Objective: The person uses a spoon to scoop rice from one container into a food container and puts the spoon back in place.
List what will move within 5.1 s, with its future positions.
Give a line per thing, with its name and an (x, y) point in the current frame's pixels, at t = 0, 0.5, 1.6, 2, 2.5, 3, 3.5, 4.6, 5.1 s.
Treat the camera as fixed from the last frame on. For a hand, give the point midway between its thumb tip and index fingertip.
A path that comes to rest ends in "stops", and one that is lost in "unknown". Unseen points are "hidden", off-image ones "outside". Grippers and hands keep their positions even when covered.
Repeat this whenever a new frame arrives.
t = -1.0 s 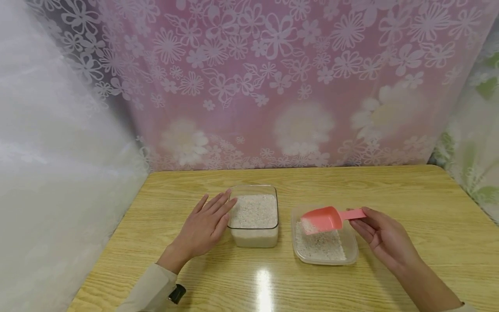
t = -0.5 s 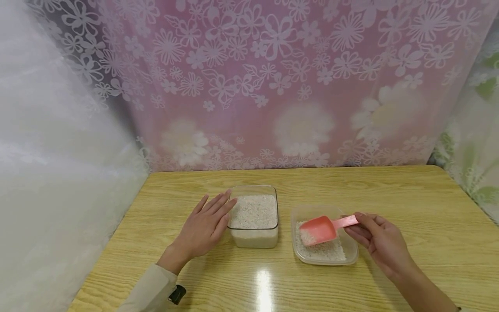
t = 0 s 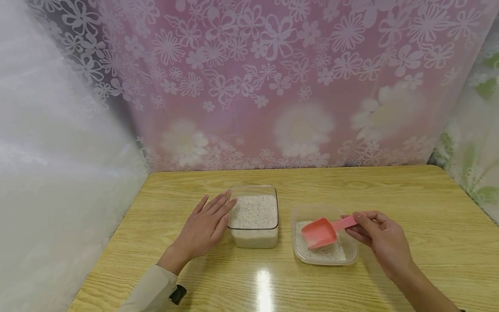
pink plastic scoop: (326, 231) (334, 228) (312, 195) (281, 197) (261, 208) (254, 213) (254, 213) (277, 202) (307, 200)
right hand: (358, 216) (365, 210) (353, 184) (318, 184) (286, 191) (277, 196) (281, 197) (311, 191) (344, 192)

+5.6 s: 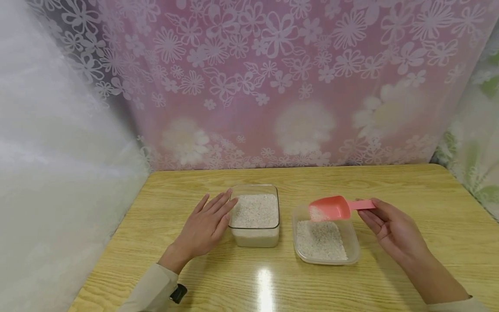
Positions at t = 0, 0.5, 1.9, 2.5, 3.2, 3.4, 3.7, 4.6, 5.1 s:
pink plastic scoop: (338, 208) (345, 219) (350, 228) (353, 222) (325, 191) (308, 189) (284, 191) (258, 200) (253, 202)
right hand: (375, 200) (383, 209) (381, 210) (387, 206) (369, 184) (350, 182) (322, 182) (291, 188) (283, 190)

